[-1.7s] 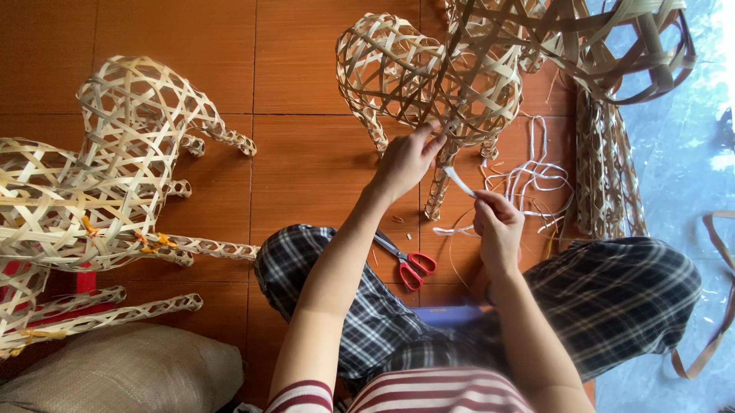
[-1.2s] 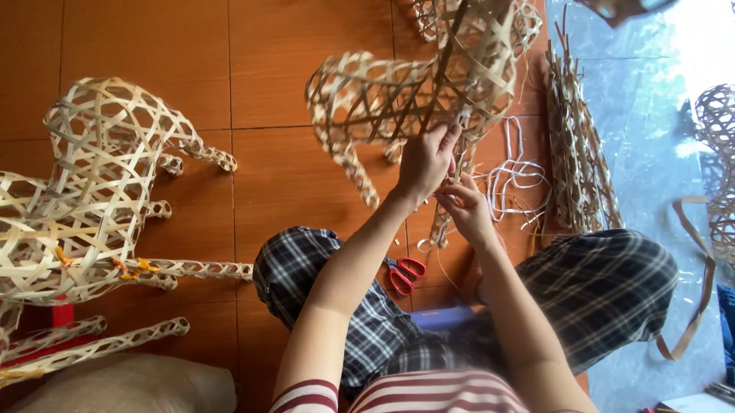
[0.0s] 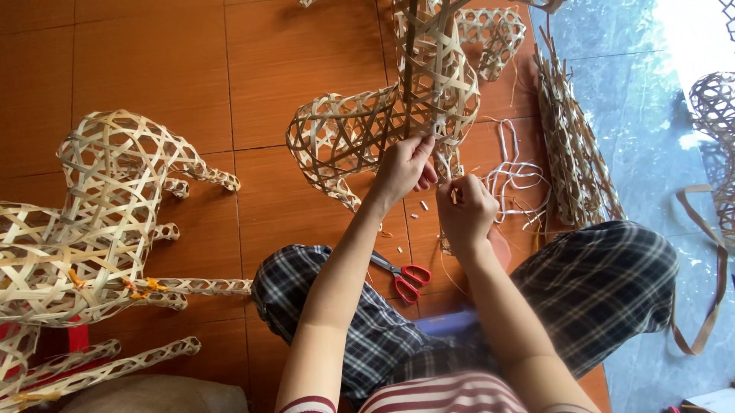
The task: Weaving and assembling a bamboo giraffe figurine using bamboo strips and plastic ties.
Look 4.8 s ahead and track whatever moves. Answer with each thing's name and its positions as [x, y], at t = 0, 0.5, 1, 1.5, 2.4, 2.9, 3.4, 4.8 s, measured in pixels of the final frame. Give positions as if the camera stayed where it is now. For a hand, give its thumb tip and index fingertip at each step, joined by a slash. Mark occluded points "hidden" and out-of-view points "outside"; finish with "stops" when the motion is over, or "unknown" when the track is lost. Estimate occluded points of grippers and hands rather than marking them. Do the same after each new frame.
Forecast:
white plastic tie strip: [443, 172] [441, 167] [445, 159] [435, 155] [422, 156] [431, 174] [429, 152] [426, 150]
left hand: [429, 140]/[437, 152] [431, 142]/[439, 150] [425, 150]/[438, 136] [424, 155]/[432, 156] [405, 155]/[400, 163] [406, 160]/[401, 150] [400, 155]/[400, 151] [427, 169]/[427, 170]
right hand: [447, 181]/[455, 191] [438, 174]/[444, 184] [445, 154]/[460, 154] [442, 159]/[435, 164] [429, 173]/[424, 182] [443, 189]/[450, 195] [431, 174]/[431, 174] [441, 167]/[423, 160]

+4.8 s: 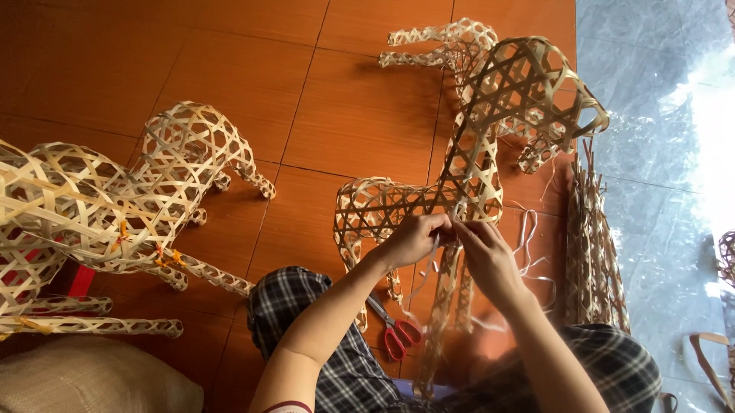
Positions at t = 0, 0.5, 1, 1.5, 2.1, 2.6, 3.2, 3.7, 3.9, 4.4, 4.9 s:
white plastic tie strip: [455, 218] [454, 228] [454, 220] [435, 251] [439, 246] [466, 217] [462, 234] [454, 207] [453, 219] [449, 219] [448, 224]
left hand: [450, 235]/[450, 236] [454, 240]/[449, 237] [457, 229]/[455, 226] [432, 222]/[432, 229] [458, 235]/[456, 242] [459, 234]/[460, 235] [454, 231]/[455, 228] [449, 228]/[447, 228] [449, 226]/[451, 227] [445, 226]/[451, 206] [445, 231]/[443, 227]
right hand: [464, 238]/[450, 226] [455, 242]/[455, 236] [457, 235]/[453, 220] [468, 233]/[472, 234] [473, 227]/[468, 227] [457, 236]/[472, 228] [455, 241]/[453, 236] [455, 230]/[451, 211] [454, 234]/[452, 228] [446, 234]/[449, 229] [451, 231]/[445, 225]

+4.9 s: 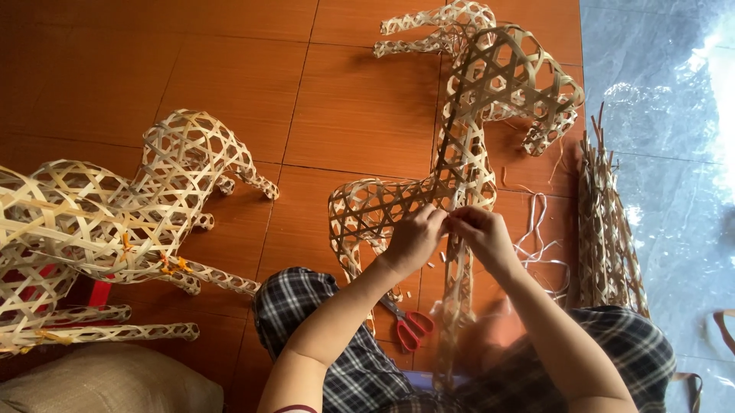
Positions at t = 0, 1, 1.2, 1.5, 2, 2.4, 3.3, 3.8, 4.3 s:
woven bamboo giraffe figurine: [463, 161] [451, 156] [449, 134] [421, 152] [413, 134] [427, 117] [440, 115] stops
red-handled scissors: [402, 318] [402, 318] [402, 318] [402, 318] [406, 314] [411, 300] [593, 156] [466, 206] [438, 202]
white plastic tie strip: [449, 216] [441, 226] [436, 213] [415, 204] [408, 192] [414, 189] [429, 186] [426, 184] [423, 181]
left hand: [446, 223]/[444, 218] [437, 217]/[440, 226] [431, 207]/[436, 209] [415, 202]/[415, 200] [409, 194]/[405, 204] [415, 187]/[412, 191] [425, 184]/[423, 193] stops
right hand: [452, 222]/[446, 217] [435, 289]/[446, 284] [439, 249]/[437, 241] [414, 234]/[428, 229] [413, 325]/[417, 316] [414, 307]/[414, 304] [575, 178]/[586, 160] [462, 204]/[459, 203] [431, 204]/[439, 199]

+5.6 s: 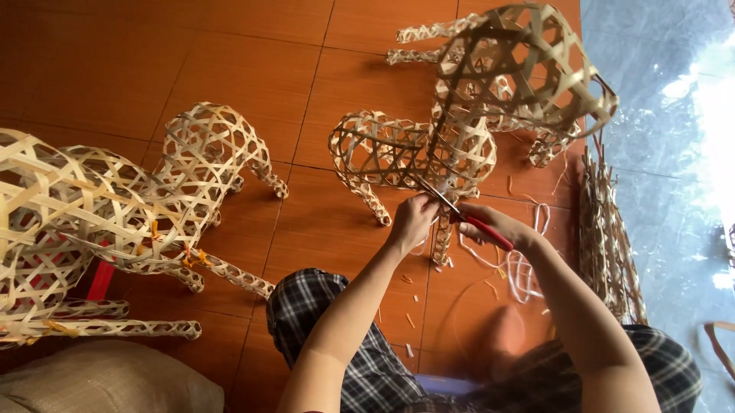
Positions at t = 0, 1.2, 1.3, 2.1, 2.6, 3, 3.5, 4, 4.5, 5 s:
woven bamboo giraffe figurine: [459, 132] [467, 138] [470, 138] [461, 138] [454, 148] [476, 175] [467, 176] [476, 178] [472, 179] [478, 176]
red-handled scissors: [457, 213] [463, 310] [467, 313] [455, 311] stops
white plastic tie strip: [430, 220] [422, 253] [424, 253] [564, 228] [521, 249] [454, 272] [442, 262] [448, 261] [446, 261] [434, 255]
left hand: [434, 203]/[439, 206] [448, 216]/[441, 222] [446, 218]/[440, 222] [454, 231]/[426, 202] [446, 218]/[429, 192] [444, 241]/[440, 198] [445, 218]/[421, 181] [433, 225]/[423, 181] [425, 224]/[417, 186] [433, 227]/[422, 182]
right hand: [461, 229]/[451, 224] [450, 301]/[453, 295] [450, 294]/[454, 284] [569, 234]/[550, 237] [541, 247]/[537, 247] [484, 247]/[494, 262] [473, 231]/[470, 218] [472, 226]/[475, 213] [495, 241]/[484, 228] [519, 252]/[515, 206]

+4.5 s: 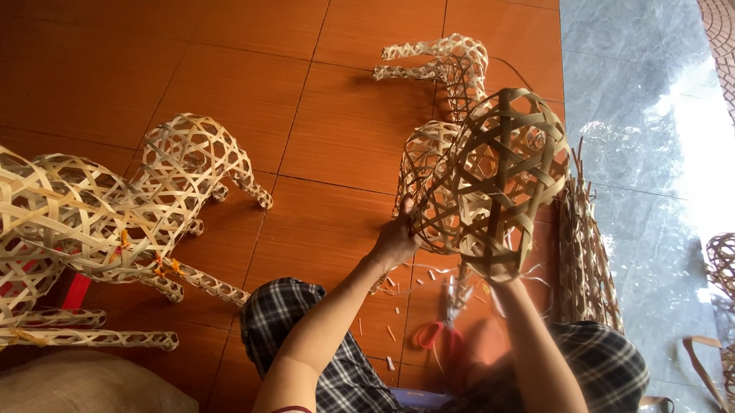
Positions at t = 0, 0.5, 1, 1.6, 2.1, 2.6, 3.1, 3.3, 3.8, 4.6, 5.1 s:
woven bamboo giraffe figurine: [459, 189] [463, 187] [463, 178] [444, 160] [449, 163] [451, 167] [441, 171] [441, 171] [441, 171] [444, 149] [432, 151]
white plastic tie strip: [436, 268] [424, 262] [422, 256] [419, 223] [397, 263] [406, 265] [415, 256] [428, 287] [423, 285] [445, 218] [427, 266]
left hand: [416, 232]/[408, 193] [423, 234]/[413, 189] [408, 241]/[410, 219] [406, 228]/[402, 221] [391, 216]/[382, 190] [387, 209]/[392, 183] [387, 232]/[380, 224] [423, 287]/[442, 261] [429, 260]/[426, 266] [421, 219]/[423, 220] [421, 220]/[422, 220]
right hand: [485, 249]/[475, 236] [508, 261]/[504, 215] [470, 245]/[468, 232] [444, 230]/[445, 217] [448, 234]/[455, 220] [449, 226]/[452, 223] [465, 285]/[460, 286] [432, 295]/[437, 304] [437, 262]/[437, 255] [451, 235]/[456, 238] [450, 224]/[451, 231]

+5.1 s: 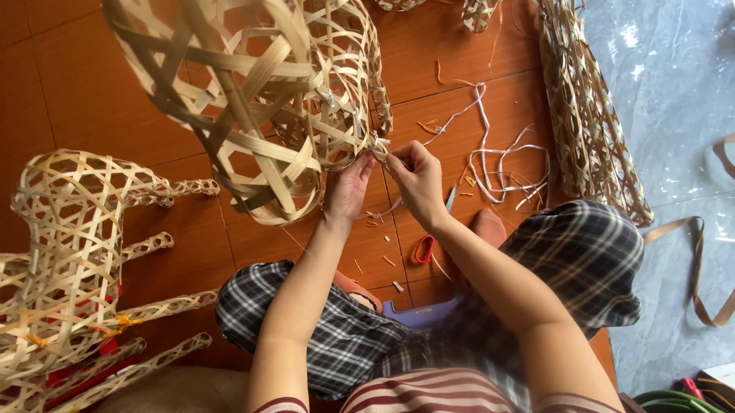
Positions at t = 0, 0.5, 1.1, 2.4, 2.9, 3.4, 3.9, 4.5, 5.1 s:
woven bamboo giraffe figurine: [304, 92] [302, 111] [304, 116] [327, 106] [330, 96] [324, 92] [326, 86] [337, 87] [329, 91]
white plastic tie strip: [385, 209] [376, 159] [381, 223] [374, 188] [376, 171] [377, 168] [375, 168] [376, 156] [385, 168]
left hand: [362, 158]/[366, 156] [362, 155]/[365, 144] [364, 160]/[367, 149] [364, 182]/[365, 165] [367, 171]/[371, 150] [365, 170]/[369, 150] [355, 166]/[363, 147] [362, 167]/[364, 150] [363, 169]/[368, 154]
right hand: [388, 156]/[393, 162] [376, 164]/[386, 169] [373, 167]/[383, 168] [383, 173]/[380, 177] [382, 166]/[379, 165] [375, 163]/[375, 164] [371, 161]/[370, 161] [381, 156]/[379, 155] [370, 158]/[369, 158]

